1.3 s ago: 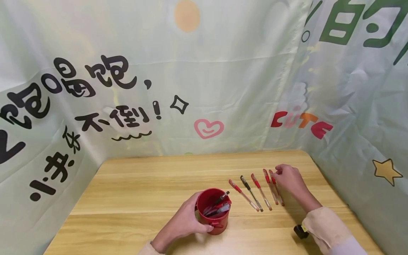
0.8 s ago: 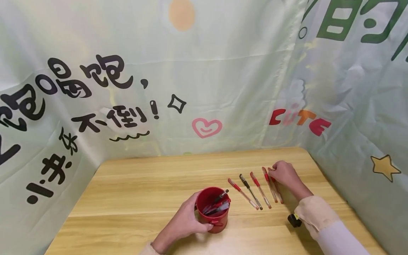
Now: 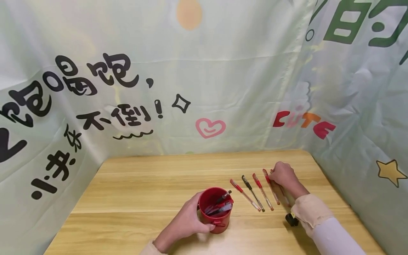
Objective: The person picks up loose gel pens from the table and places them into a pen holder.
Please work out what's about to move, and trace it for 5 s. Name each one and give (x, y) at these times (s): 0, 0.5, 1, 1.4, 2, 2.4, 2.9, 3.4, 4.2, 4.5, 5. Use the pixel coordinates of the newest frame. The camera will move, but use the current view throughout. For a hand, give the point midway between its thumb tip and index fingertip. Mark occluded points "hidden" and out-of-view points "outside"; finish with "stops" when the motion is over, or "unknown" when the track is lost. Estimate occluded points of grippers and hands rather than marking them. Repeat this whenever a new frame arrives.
red gel pen: (281, 188) (287, 191) (287, 183) (275, 180) (266, 171) (258, 168) (249, 174) (243, 177) (231, 188) (227, 194) (225, 198)
right hand: (278, 178) (283, 175) (281, 168) (273, 164) (269, 160) (264, 158) (257, 161) (253, 163) (237, 176) (232, 181) (229, 187)

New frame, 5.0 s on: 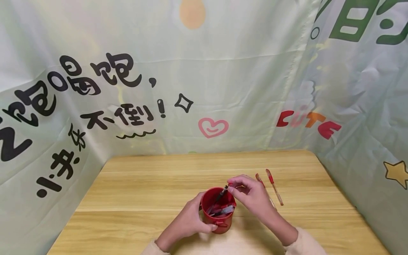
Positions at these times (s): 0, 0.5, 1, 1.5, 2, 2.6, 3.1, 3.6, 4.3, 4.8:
right hand: (231, 187) (231, 189) (230, 191) (230, 190) (236, 183) (252, 173) (268, 163) (276, 162) (274, 170) (276, 176)

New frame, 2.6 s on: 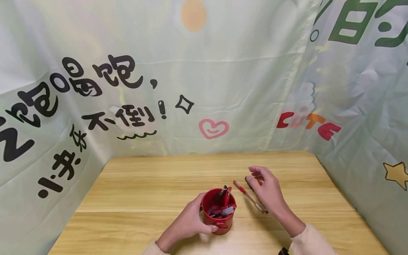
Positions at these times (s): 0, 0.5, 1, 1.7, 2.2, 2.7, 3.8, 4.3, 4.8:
red gel pen: (275, 189) (275, 189) (275, 189) (273, 189) (273, 190) (275, 194) (278, 192) (269, 184) (259, 183)
right hand: (252, 173) (269, 164) (276, 163) (274, 171) (276, 177) (276, 178) (274, 174) (266, 167) (260, 165)

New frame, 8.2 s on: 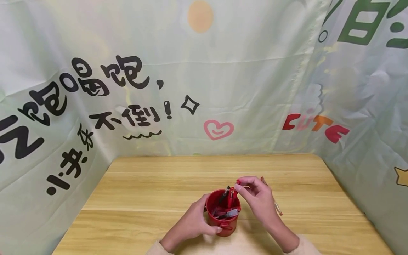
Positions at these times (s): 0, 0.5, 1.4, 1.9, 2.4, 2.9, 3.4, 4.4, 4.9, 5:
right hand: (241, 186) (238, 188) (238, 192) (237, 193) (237, 194) (239, 191) (245, 185) (267, 171) (267, 175) (267, 175)

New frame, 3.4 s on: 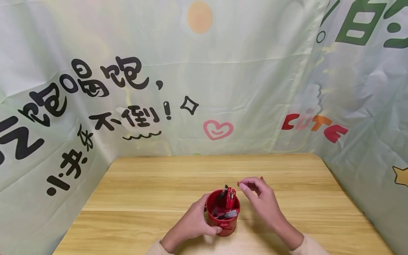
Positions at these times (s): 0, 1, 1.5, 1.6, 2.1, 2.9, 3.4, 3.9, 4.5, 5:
red gel pen: (262, 178) (262, 178) (262, 178) (262, 178) (271, 193) (276, 194) (277, 193) (274, 191) (273, 186) (270, 185)
right hand: (244, 185) (266, 171) (266, 174) (266, 175) (267, 177) (271, 184) (272, 183) (267, 178) (265, 169) (261, 166)

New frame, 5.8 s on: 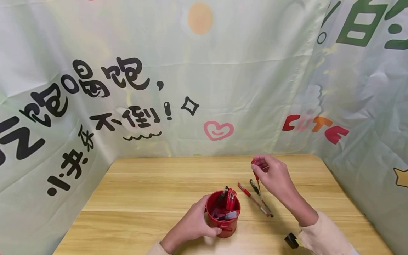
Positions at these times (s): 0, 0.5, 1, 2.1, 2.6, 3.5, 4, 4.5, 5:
red gel pen: (258, 181) (254, 181) (250, 181) (241, 190) (238, 196) (235, 201) stops
right hand: (257, 164) (256, 163) (257, 162) (251, 176) (245, 185) (241, 193) (240, 197) (240, 198) (244, 192)

